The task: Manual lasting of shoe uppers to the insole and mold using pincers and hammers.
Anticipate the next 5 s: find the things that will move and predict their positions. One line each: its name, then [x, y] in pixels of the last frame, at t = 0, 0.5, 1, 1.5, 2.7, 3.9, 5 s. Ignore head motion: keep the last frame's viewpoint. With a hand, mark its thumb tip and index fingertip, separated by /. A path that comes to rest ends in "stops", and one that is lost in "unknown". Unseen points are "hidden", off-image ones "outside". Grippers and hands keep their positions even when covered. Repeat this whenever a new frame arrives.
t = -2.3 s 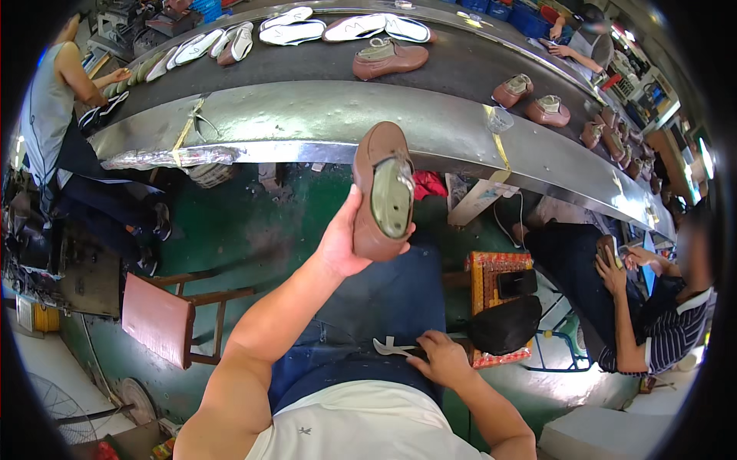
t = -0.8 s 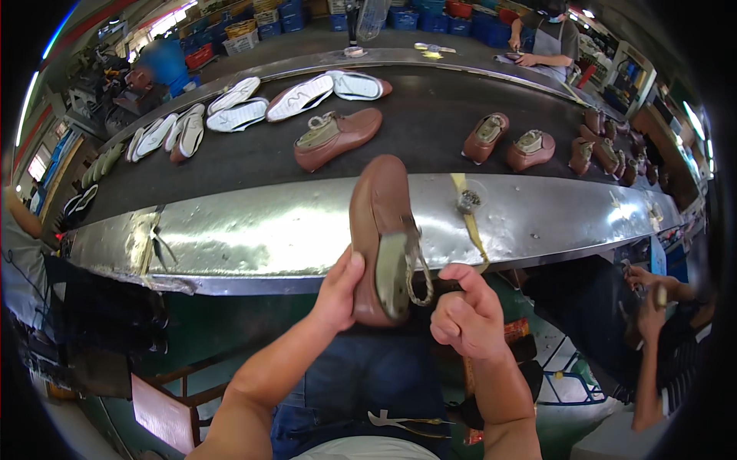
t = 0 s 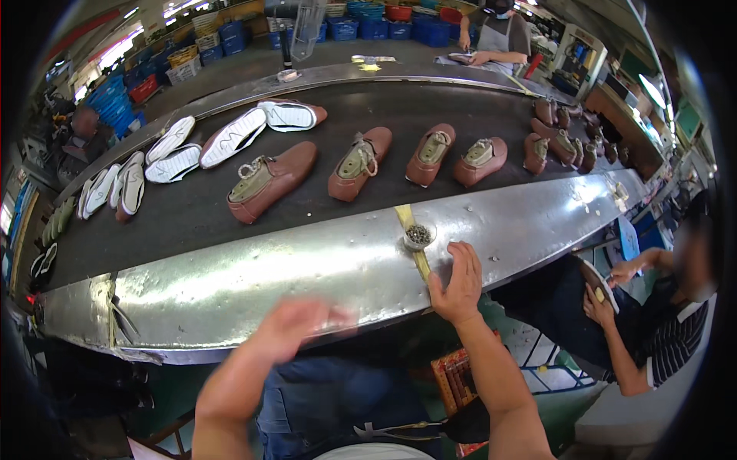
brown shoe with white insole: [130, 190] [130, 190] [130, 190] [130, 190] [130, 190] [130, 190] [115, 217]
left hand: [322, 301]/[335, 302] [199, 329]/[209, 326] [191, 325]/[202, 325] [194, 343]/[208, 343] [194, 335]/[206, 337] [137, 212]/[124, 227] [103, 215]/[82, 190]
right hand: [432, 274]/[449, 247] [432, 274]/[444, 246] [436, 275]/[445, 249] [443, 273]/[450, 246] [472, 262]/[475, 240] [459, 274]/[462, 250] [426, 278]/[434, 256]

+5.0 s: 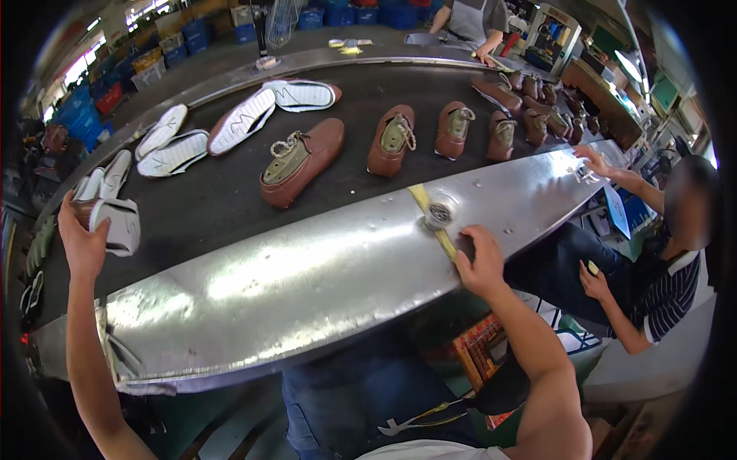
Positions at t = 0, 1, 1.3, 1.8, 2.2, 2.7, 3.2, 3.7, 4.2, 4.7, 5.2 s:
metal lasting pincers: [415, 422] [445, 458] outside [386, 439] [508, 309] [533, 152] [520, 163] [487, 325] [387, 459] [370, 446] [371, 454]
brown shoe with white insole: [109, 224] [369, 447] [372, 453] [364, 441] [360, 435] [362, 412] [363, 409] [375, 423] [363, 450] [361, 445] [360, 442]
left hand: [95, 224]/[69, 196] [364, 453]/[346, 429] outside/[350, 433] [345, 432]/[340, 413] [345, 415]/[342, 397] [344, 378]/[340, 368] [344, 374]/[345, 363] [360, 402]/[356, 380] [340, 448]/[330, 429] [333, 445]/[323, 427] [329, 439]/[317, 422]
right hand: [459, 255]/[465, 233] outside outside [398, 447]/[402, 442] [484, 327]/[482, 320] [520, 149]/[522, 152] [523, 148]/[521, 149] [486, 347]/[479, 340] outside [388, 450]/[388, 443] outside/[396, 456]

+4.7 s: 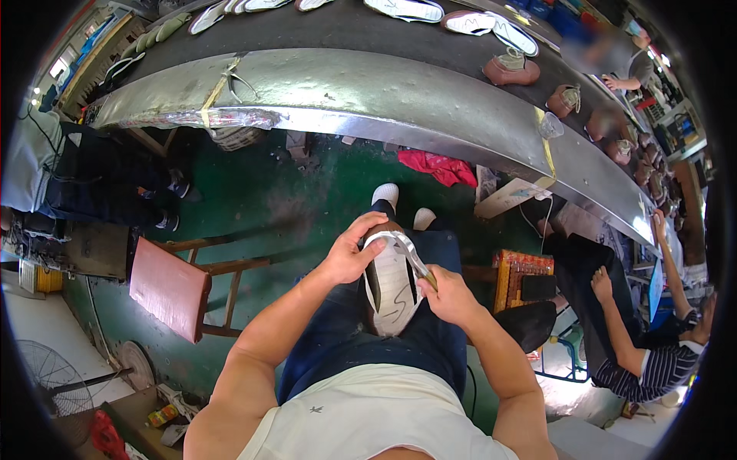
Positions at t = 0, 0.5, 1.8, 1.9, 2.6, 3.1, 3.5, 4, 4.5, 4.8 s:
metal lasting pincers: [416, 261] [425, 254] [442, 322] [437, 322] [428, 320] [438, 314] [439, 293] [461, 254] [441, 284] [434, 301]
brown shoe with white insole: [389, 279] [388, 277] [432, 288] [431, 289] [424, 290] [427, 280] stops
left hand: [382, 244]/[386, 221] [379, 240]/[381, 217] [411, 323]/[405, 272] [411, 325]/[404, 273] [397, 289]/[404, 280] [398, 279]/[398, 270] [414, 293]/[416, 266] [417, 293]/[428, 268] [411, 302]/[407, 271] [411, 310]/[398, 270]
right hand: [421, 285]/[424, 279] [430, 287]/[432, 285] [456, 340]/[458, 323] [455, 336]/[456, 319] [446, 345]/[449, 336] [446, 338]/[450, 320] [450, 316]/[457, 294] [460, 283]/[464, 283] [450, 300]/[458, 305] [442, 318]/[446, 321]

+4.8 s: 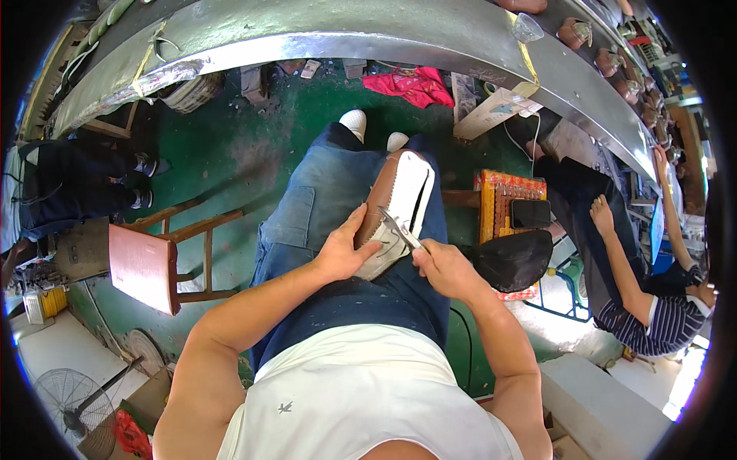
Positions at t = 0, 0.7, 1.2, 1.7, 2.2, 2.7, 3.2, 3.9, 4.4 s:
metal lasting pincers: [403, 233] [450, 242] [425, 236] [407, 222] [421, 219] [438, 221] [414, 203] [397, 255] [403, 268]
brown shoe with white insole: [396, 213] [418, 195] [405, 213] [390, 214] stops
left hand: [378, 246]/[359, 202] [431, 193]/[428, 133] [387, 224]/[382, 202] [374, 190]/[389, 185] [393, 201]/[385, 175] [394, 206]/[407, 185] [392, 210]/[376, 174] [400, 214]/[391, 180] [395, 219]/[385, 182]
right hand: [414, 254]/[421, 257] [438, 266]/[434, 260] [434, 264]/[437, 241] [416, 250]/[424, 242] [424, 237]/[428, 228] [439, 235]/[427, 244] [422, 222]/[425, 225] [418, 279]/[422, 249] [411, 292]/[416, 284]

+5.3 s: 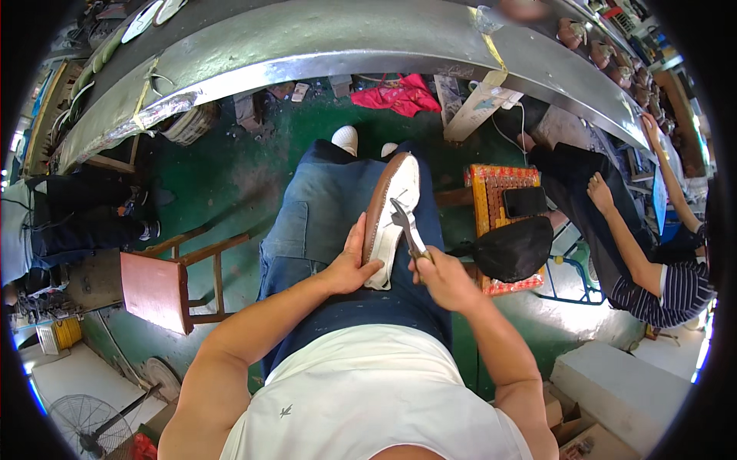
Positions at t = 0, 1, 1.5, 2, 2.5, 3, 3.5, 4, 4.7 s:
metal lasting pincers: [409, 230] [418, 248] [420, 240] [430, 212] [428, 218] [435, 199] [441, 172] [438, 178] [434, 186]
brown shoe with white insole: [390, 219] [366, 228] [364, 233] [364, 236] [359, 229] outside outside outside outside
left hand: [377, 263]/[358, 215] [386, 208]/[391, 200] [395, 215]/[390, 213] [393, 223]/[389, 214] [380, 225]/[382, 208] outside outside outside [299, 3]/[303, 1]
right hand: [416, 264]/[419, 270] [415, 263]/[406, 267] [426, 269]/[431, 274] [425, 236]/[423, 246] [428, 239]/[423, 243] [442, 211]/[427, 224] [450, 180]/[434, 193] [456, 152]/[439, 164] [441, 191]/[425, 203]

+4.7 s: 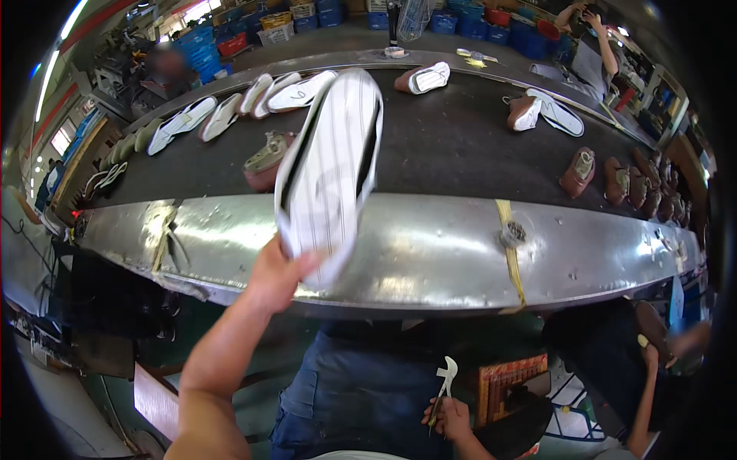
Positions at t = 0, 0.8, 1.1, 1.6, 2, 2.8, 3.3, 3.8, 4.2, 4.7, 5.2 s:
metal lasting pincers: [443, 389] [434, 414] [440, 415] outside [348, 458] [346, 428] [348, 406] [364, 402] [378, 409] [424, 422] [409, 448]
brown shoe with white insole: [328, 175] [365, 445] [367, 441] [325, 455] [323, 448] [324, 438] [329, 431] [328, 424] [352, 420] [384, 428] [390, 433]
left hand: [314, 245]/[322, 218] [395, 440]/[388, 404] [410, 423]/[408, 397] [327, 445]/[321, 404] [318, 431]/[318, 396] [312, 410]/[317, 386] [319, 402]/[323, 378] [307, 398]/[315, 378] [300, 393]/[306, 388] [371, 442]/[371, 421] [376, 440]/[375, 415]
right hand: [448, 397]/[433, 402] [409, 438]/[425, 426] [418, 432]/[422, 425] outside outside [353, 449]/[364, 438] [348, 438]/[355, 435] [352, 429]/[367, 424] [368, 427]/[369, 419] [401, 441]/[402, 435] outside/[422, 459]

